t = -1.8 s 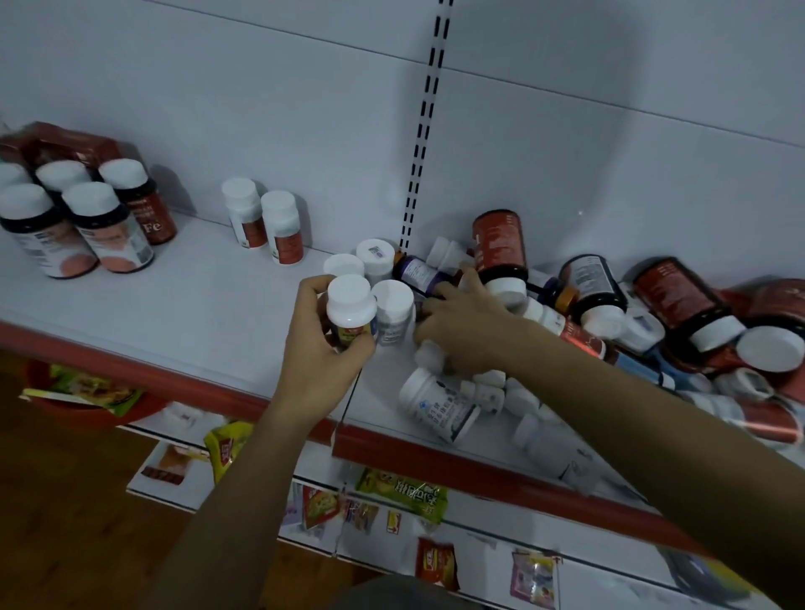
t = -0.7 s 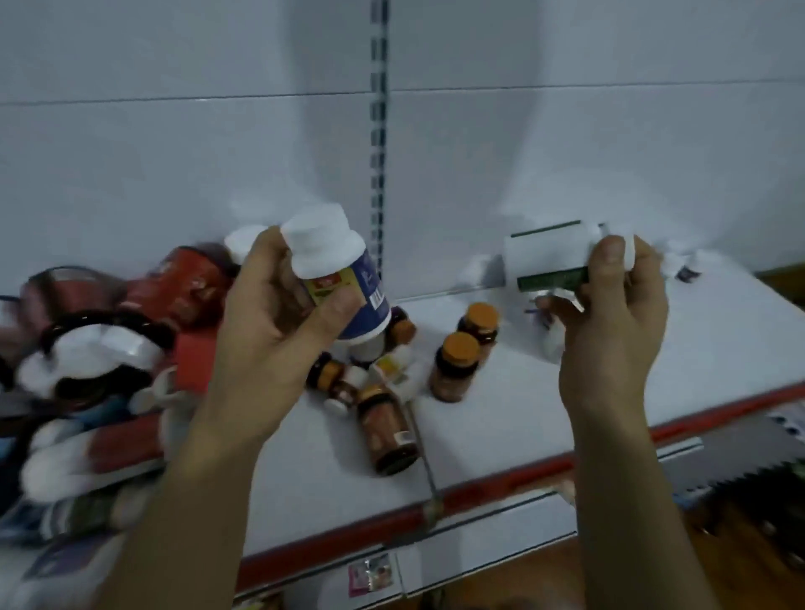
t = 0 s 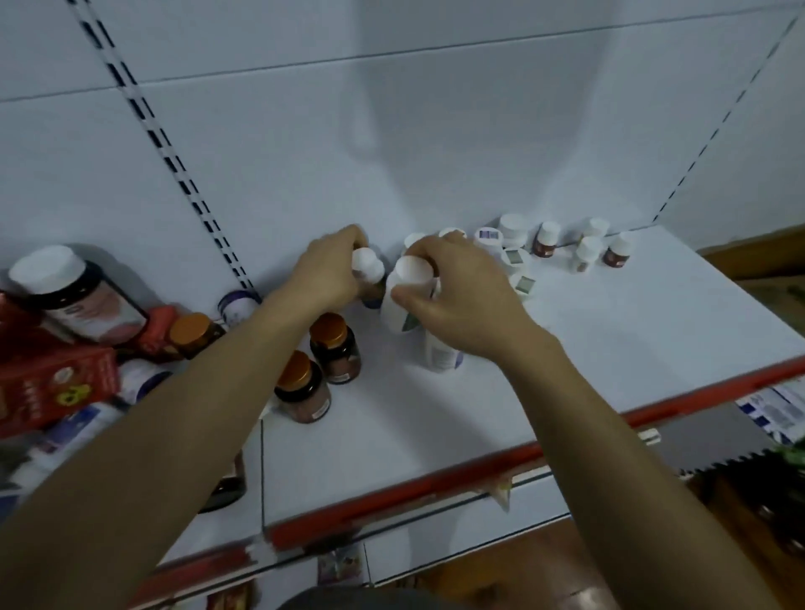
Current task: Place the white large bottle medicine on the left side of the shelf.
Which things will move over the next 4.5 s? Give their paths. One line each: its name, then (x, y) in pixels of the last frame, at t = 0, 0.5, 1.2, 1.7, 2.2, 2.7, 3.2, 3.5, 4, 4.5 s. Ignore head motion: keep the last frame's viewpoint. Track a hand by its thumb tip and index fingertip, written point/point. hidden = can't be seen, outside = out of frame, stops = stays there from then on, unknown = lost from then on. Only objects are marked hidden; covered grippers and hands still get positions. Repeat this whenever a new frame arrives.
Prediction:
white bottle with green label: (407, 293) (489, 316) stops
small white bottle with yellow label: (245, 384) (245, 384) (232, 362) (220, 343) (389, 259) (578, 256) (568, 261) stops
small white bottle with yellow and orange label: hidden (252, 410) (231, 380) (282, 309) (589, 256) (647, 243) hidden hidden hidden hidden
small white bottle with dark red label: hidden (190, 415) (190, 415) (190, 415) (190, 415) (190, 415) (190, 415) (190, 415) (190, 415) (177, 388)
red carton with yellow cartoon: (57, 390) (57, 390) (57, 390) (57, 390) (57, 390) (57, 390) (57, 390) (57, 390) (57, 390) (46, 412)
left hand: (383, 293)/(369, 258) (221, 337)/(238, 321) (226, 385)/(234, 370) (226, 358)/(211, 314) (413, 274)/(376, 240) (569, 252)/(574, 245) (474, 232)/(466, 212) (186, 399)/(160, 384) outside outside
right hand: (398, 285)/(409, 263) (335, 360)/(282, 318) (270, 400)/(237, 376) (297, 327)/(310, 294) (597, 253)/(609, 234) (628, 260)/(634, 240) (602, 228)/(606, 207) (413, 234)/(402, 203) (136, 405)/(119, 380) (152, 395)/(139, 353)

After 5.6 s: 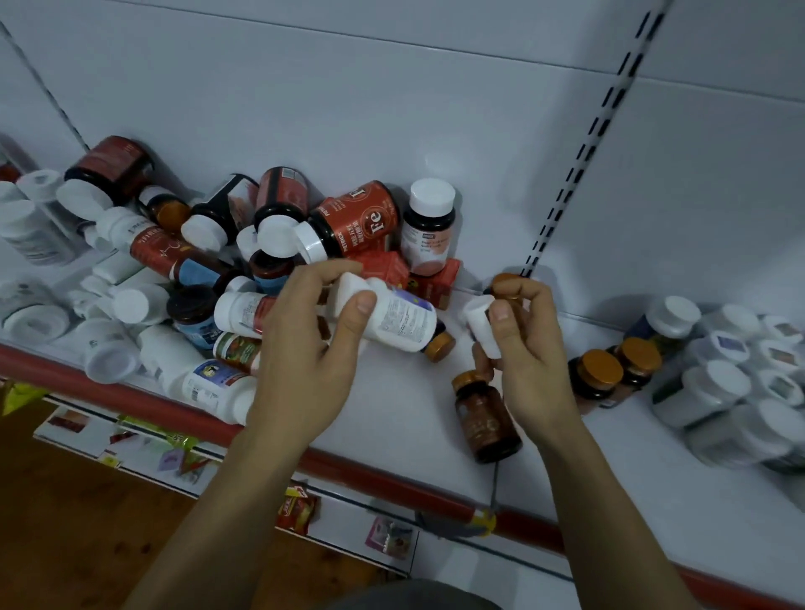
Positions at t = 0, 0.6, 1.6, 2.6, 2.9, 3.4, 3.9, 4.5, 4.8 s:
white bottle with blue-purple printed label: (387, 312) (770, 335) (213, 469) outside outside (26, 220) (551, 326) (723, 430) hidden
small white bottle with dark red label: (484, 325) outside hidden hidden hidden hidden hidden outside outside
plain white bottle: hidden hidden hidden (69, 256) outside (330, 279) outside outside outside
left hand: (360, 291)/(357, 273) (737, 304)/(745, 276) (168, 455)/(142, 426) outside outside outside (530, 304)/(525, 278) (730, 430)/(760, 382) (547, 327)/(567, 314)
right hand: (497, 304)/(492, 295) outside (400, 404)/(390, 372) (77, 233)/(106, 242) (12, 184)/(28, 170) (335, 303)/(349, 298) outside outside (679, 367)/(671, 337)

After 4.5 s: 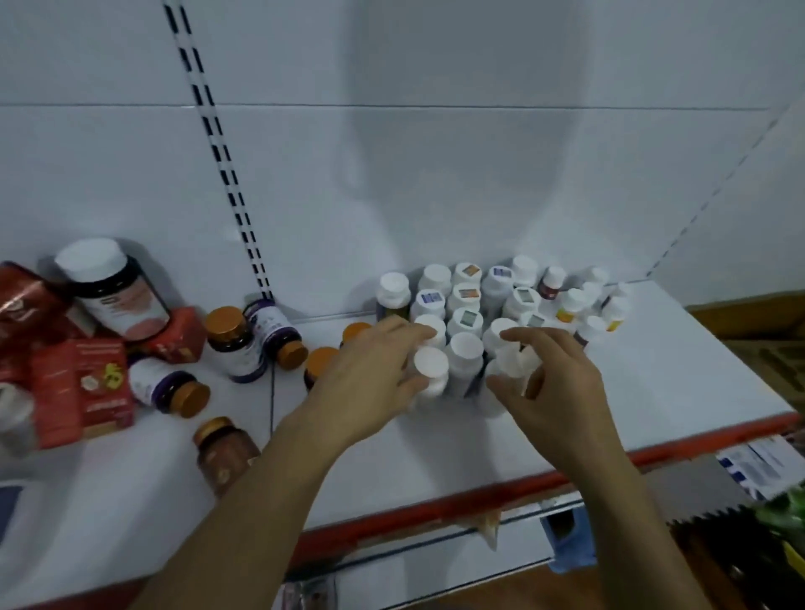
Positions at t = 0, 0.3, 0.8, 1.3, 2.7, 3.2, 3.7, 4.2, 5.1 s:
brown bottle with orange cap: (226, 455) (226, 455) (234, 474) (179, 375) hidden hidden (331, 286) (331, 286) hidden
purple-label bottle with orange cap: (234, 343) (234, 343) (234, 343) (288, 287) hidden hidden (294, 304) (294, 304) hidden
purple-label bottle with orange cap: (275, 332) (275, 332) (275, 332) (275, 332) (299, 343) (312, 334) (324, 326) (324, 326) hidden
purple-label bottle with orange cap: (167, 386) (167, 386) (167, 386) hidden (183, 369) (230, 377) (230, 377) (230, 377) hidden
dark bottle with white and pink label: (113, 291) (113, 291) (113, 291) (113, 291) (113, 291) (113, 291) (132, 286) (27, 308) outside
left hand: (427, 372)/(436, 325) (251, 350)/(267, 330) (238, 502)/(236, 438) (173, 385)/(167, 342) (203, 373)/(192, 339) (166, 383)/(160, 351) outside outside unknown
right hand: (494, 377)/(502, 334) (359, 342)/(349, 319) (262, 333)/(257, 304) (281, 295)/(283, 260) (281, 314)/(284, 306) (212, 297)/(215, 259) (101, 300)/(122, 246) outside/(62, 317) outside

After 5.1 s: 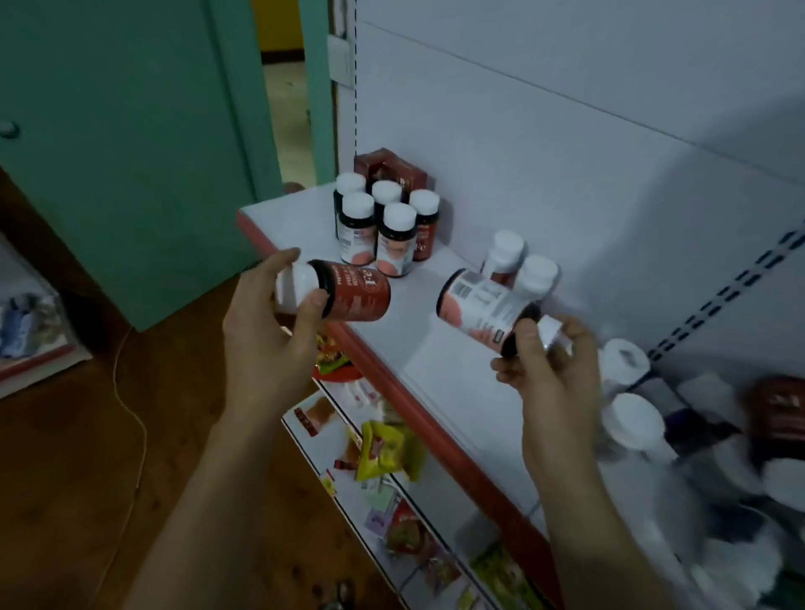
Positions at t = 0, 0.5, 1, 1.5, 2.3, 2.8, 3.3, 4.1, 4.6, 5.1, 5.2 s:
red Fe bottle with white cap: (337, 291) (366, 262) (359, 261) (359, 261) (359, 261) (359, 261) hidden hidden hidden hidden hidden
dark bottle with white and pink label: (494, 314) (428, 254) (429, 257) (429, 257) (429, 257) (429, 257) (429, 257) hidden hidden hidden hidden
purple-label bottle with orange cap: hidden hidden hidden (685, 406) (681, 393) (738, 398) outside hidden hidden hidden hidden
white bottle with navy label: hidden hidden (717, 485) hidden hidden hidden outside hidden hidden hidden hidden
left hand: (313, 290)/(293, 253) (362, 248)/(366, 218) (443, 298)/(455, 293) (680, 382)/(691, 379) (677, 394)/(709, 374) (721, 379)/(739, 350) (798, 385)/outside unknown
right hand: (524, 323)/(539, 319) (426, 236)/(439, 198) (594, 357)/(616, 331) (725, 545)/(748, 525) (731, 597)/(709, 533) (712, 571)/(715, 517) outside unknown

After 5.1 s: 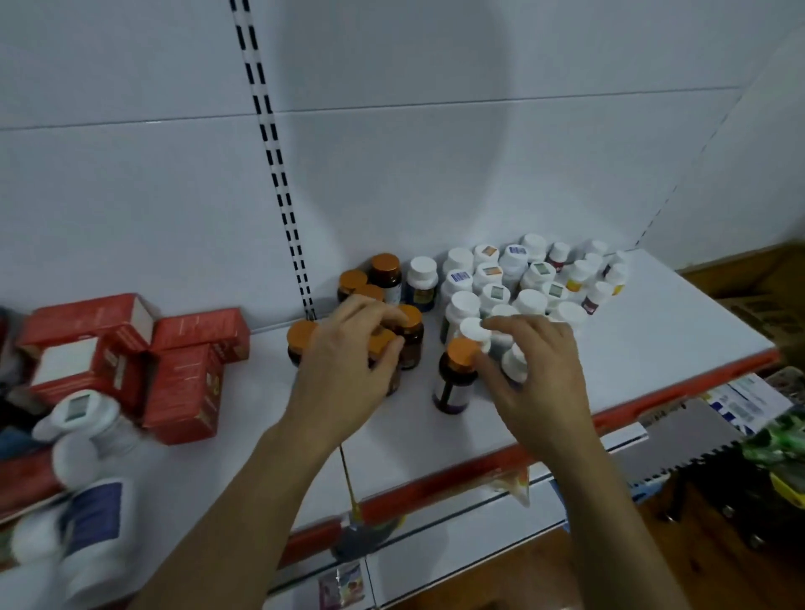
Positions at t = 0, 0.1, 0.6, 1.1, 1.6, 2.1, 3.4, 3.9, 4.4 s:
purple-label bottle with orange cap: (457, 375) (455, 374) (277, 364) (268, 368) stops
white bottle with shiny red label: (44, 472) (44, 472) (44, 472) (8, 489) (30, 462) (119, 471) stops
white bottle with navy and gold label: (98, 535) (98, 535) (98, 535) (98, 535) (98, 535) (147, 488) (496, 396) (508, 397) (511, 394)
white bottle with green and gold label: outside outside outside outside outside (27, 548) (433, 408) (473, 375) (473, 375)
left hand: (397, 341)/(403, 324) (344, 331)/(355, 321) (92, 385)/(108, 360) outside outside (26, 570)/(41, 491) (444, 412)/(430, 380) (455, 389)/(450, 344) (145, 468)/(146, 449)
right hand: (476, 355)/(485, 325) (443, 367)/(447, 332) (265, 340)/(265, 315) (132, 390)/(95, 365) (7, 482)/(20, 449) (129, 500)/(144, 464) (497, 393)/(506, 373) (512, 397)/(510, 374) (290, 381)/(277, 362)

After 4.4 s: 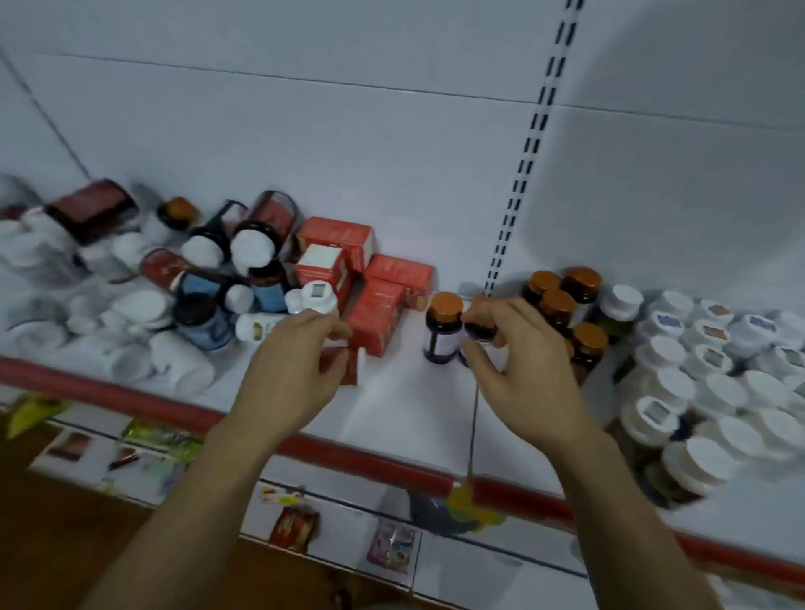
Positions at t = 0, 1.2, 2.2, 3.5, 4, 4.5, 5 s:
white bottle with shiny red label: (342, 366) (342, 337) (346, 341) (346, 341) (346, 341) (317, 334) (300, 327)
white bottle with text label and orange cap sticker: (259, 328) (292, 336) (352, 270) (781, 494) (781, 494) hidden hidden
white bottle with orange-lined label and green cap sticker: (318, 299) (318, 299) (483, 303) outside hidden hidden hidden
left hand: (342, 352)/(348, 339) (258, 345)/(265, 305) (315, 248)/(324, 227) (728, 459)/(742, 442) (300, 344)/(305, 333) (204, 391)/(212, 349) (79, 371)/(113, 336)
right hand: (469, 340)/(466, 319) (323, 344)/(325, 315) (520, 312)/(516, 292) outside (539, 325)/(533, 310) (296, 332)/(300, 288) (193, 313)/(198, 289)

